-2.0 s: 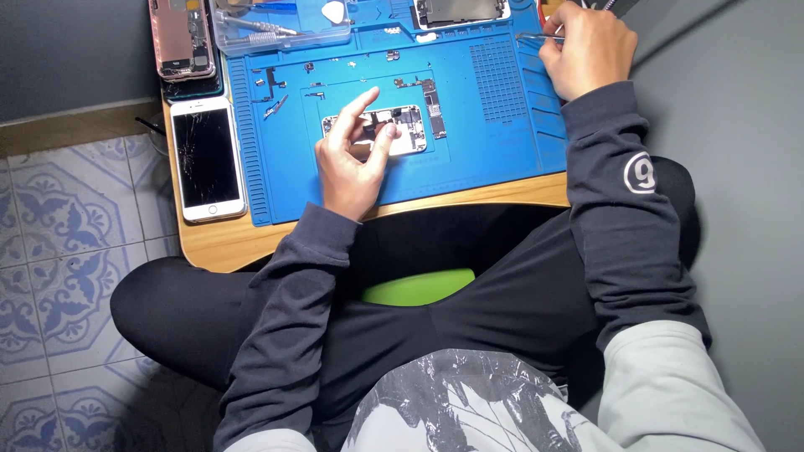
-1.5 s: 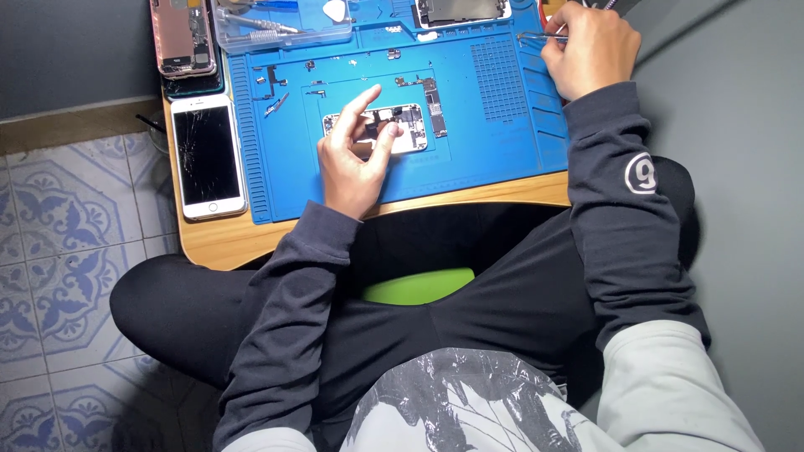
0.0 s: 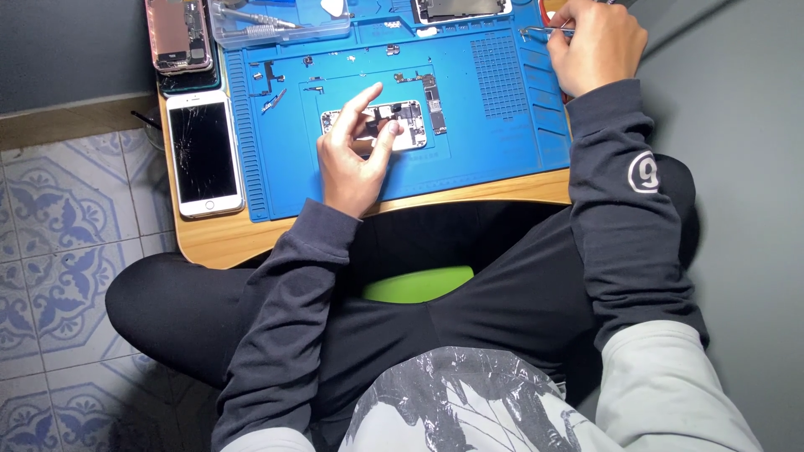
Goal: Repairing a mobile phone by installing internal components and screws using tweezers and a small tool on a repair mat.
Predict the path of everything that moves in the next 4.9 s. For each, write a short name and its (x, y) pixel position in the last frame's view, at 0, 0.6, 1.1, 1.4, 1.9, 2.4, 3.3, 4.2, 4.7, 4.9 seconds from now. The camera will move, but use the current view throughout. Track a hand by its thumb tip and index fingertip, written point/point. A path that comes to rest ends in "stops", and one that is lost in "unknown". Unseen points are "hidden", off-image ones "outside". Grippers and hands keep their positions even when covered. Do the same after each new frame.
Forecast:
metal tweezers: (551, 30) (552, 32) (550, 32) (463, 83) (443, 103) (503, 45) (510, 38) (508, 67) stops
small black phone component with flex cable: (382, 116) (383, 116) (372, 124) (376, 120) (381, 127) (380, 126) (389, 131) (395, 135) (402, 132) (404, 129)
left hand: (392, 123)/(381, 85) (393, 123)/(382, 85) (380, 125)/(395, 124) (391, 125)/(395, 110) (397, 125)/(398, 117) (394, 125)/(396, 120) (404, 130)/(407, 125) (406, 137)/(410, 128) (404, 135)/(413, 120) (404, 133)/(412, 121)
right hand: (558, 28)/(560, 20) (556, 33)/(557, 26) (546, 31)/(539, 27) (456, 88)/(454, 83) (438, 108)/(434, 100) (492, 58)/(490, 46) (512, 49)/(510, 43) (409, 128)/(406, 129) stops

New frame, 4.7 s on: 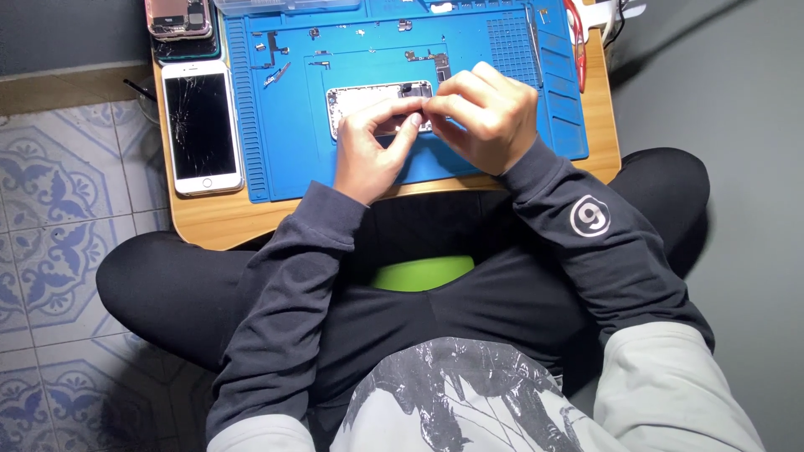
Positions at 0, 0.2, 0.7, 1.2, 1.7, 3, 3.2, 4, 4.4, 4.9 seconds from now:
left hand: (418, 117)/(427, 101) (418, 114)/(427, 102) (418, 112)/(425, 103) (421, 115)/(428, 106) (418, 112)/(427, 103) (420, 123)/(421, 111) (421, 123)/(423, 112) (420, 117)/(417, 78) (423, 123)/(412, 96) (421, 123)/(413, 102)
right hand: (424, 100)/(428, 105) (422, 103)/(427, 106) (421, 100)/(425, 100) (423, 104)/(425, 105) (428, 103)/(429, 103) (433, 110)/(432, 109) (434, 110)/(432, 109) (425, 124)/(423, 105) stops

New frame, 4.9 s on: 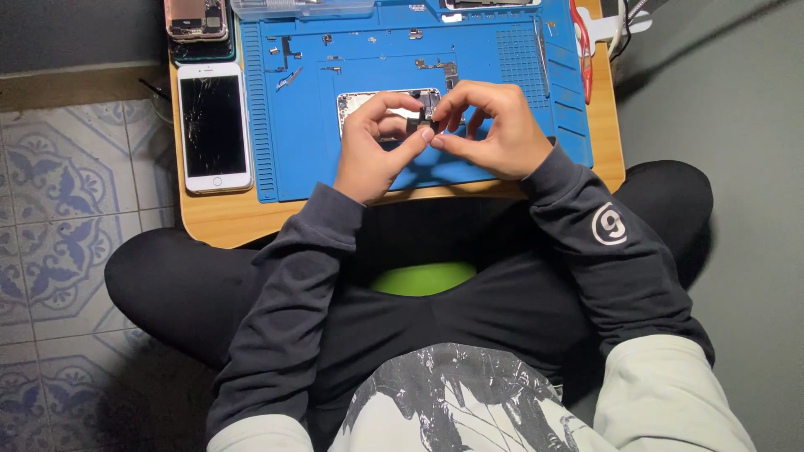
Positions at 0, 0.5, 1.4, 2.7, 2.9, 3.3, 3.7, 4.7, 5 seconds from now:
small black phone component with flex cable: (423, 119) (432, 107) (452, 93) (425, 109) stops
left hand: (428, 129)/(421, 109) (429, 121)/(427, 110) (420, 139)/(407, 119) (419, 138)/(407, 127) (419, 139)/(408, 126) (419, 139)/(408, 126) (419, 140)/(412, 113) stops
right hand: (431, 137)/(436, 121) (440, 109)/(444, 106) (451, 85)/(459, 75) (433, 108)/(432, 97) (433, 106)/(433, 100) (433, 107)/(437, 104) (438, 119)/(440, 108) (440, 119)/(438, 109) (432, 116)/(444, 112)

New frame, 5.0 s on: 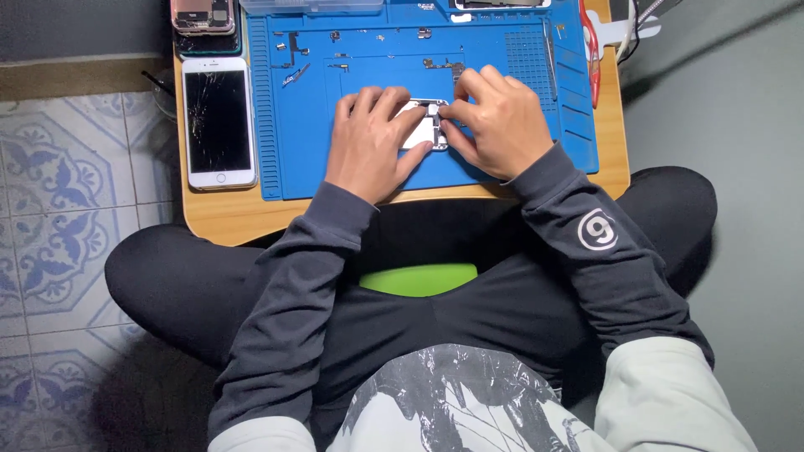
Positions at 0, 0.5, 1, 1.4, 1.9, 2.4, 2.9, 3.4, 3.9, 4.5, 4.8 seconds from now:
left hand: (431, 137)/(421, 110) (417, 124)/(418, 114) (418, 111)/(411, 115) (415, 105)/(409, 108) (415, 107)/(408, 109) (414, 104)/(407, 107) (414, 107)/(408, 108) (412, 106)/(410, 109) (416, 115)/(416, 118) (424, 140)/(423, 119) (429, 142)/(422, 119)
right hand: (439, 116)/(450, 113) (433, 120)/(430, 109) (435, 118)/(430, 113) (439, 120)/(432, 113) (440, 119)/(442, 118) (434, 121)/(433, 118) (434, 122)/(434, 122) (435, 120)/(434, 122) (430, 121)/(440, 125) (433, 120)/(432, 109) (435, 120)/(433, 112)

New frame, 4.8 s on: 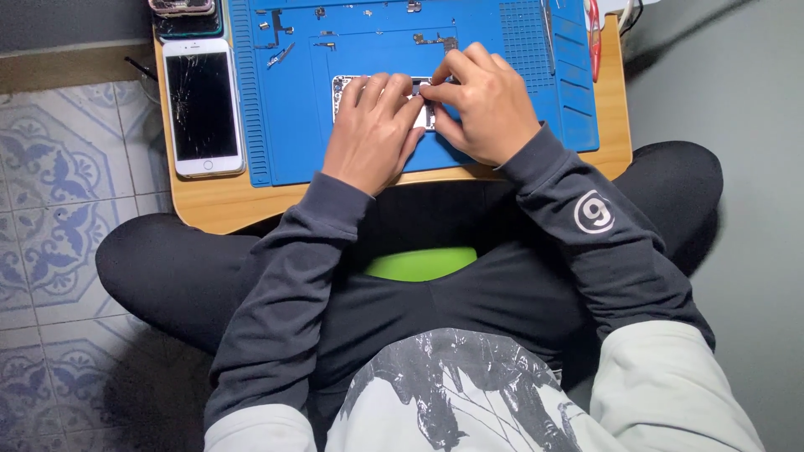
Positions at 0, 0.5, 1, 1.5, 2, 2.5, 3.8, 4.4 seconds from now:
metal tweezers: (549, 35) (549, 35) (549, 35) outside (533, 8) outside (507, 39) (517, 36)
right hand: (428, 99)/(426, 91) (428, 98)/(429, 90) (552, 6)/(559, 1) (544, 14)/outside (572, 9)/(549, 0) (530, 5)/(521, 15) (485, 44)/(487, 44) (492, 40)/(495, 47)

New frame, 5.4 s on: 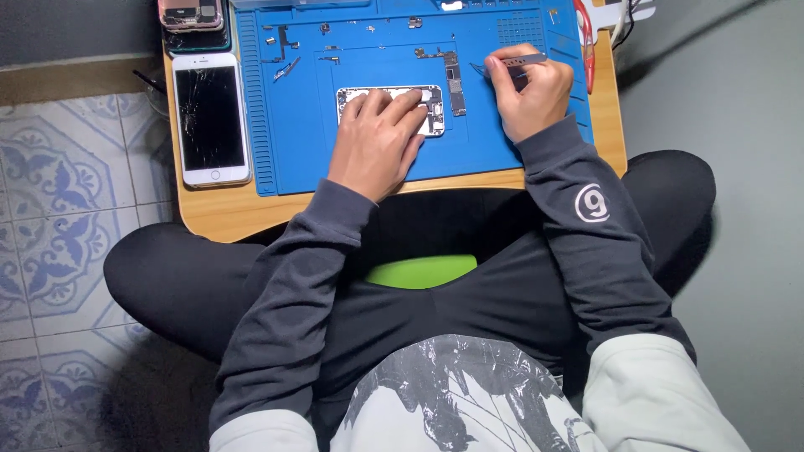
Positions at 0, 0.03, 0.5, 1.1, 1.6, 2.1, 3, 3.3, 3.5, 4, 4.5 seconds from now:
metal tweezers: (518, 60) (517, 60) (519, 62) (474, 135) (465, 141) stops
right hand: (489, 57)/(492, 61) (489, 57)/(492, 61) (491, 56)/(493, 57) (448, 123)/(450, 128) (441, 128)/(443, 134) (441, 131)/(440, 134) (443, 129)/(444, 127) stops

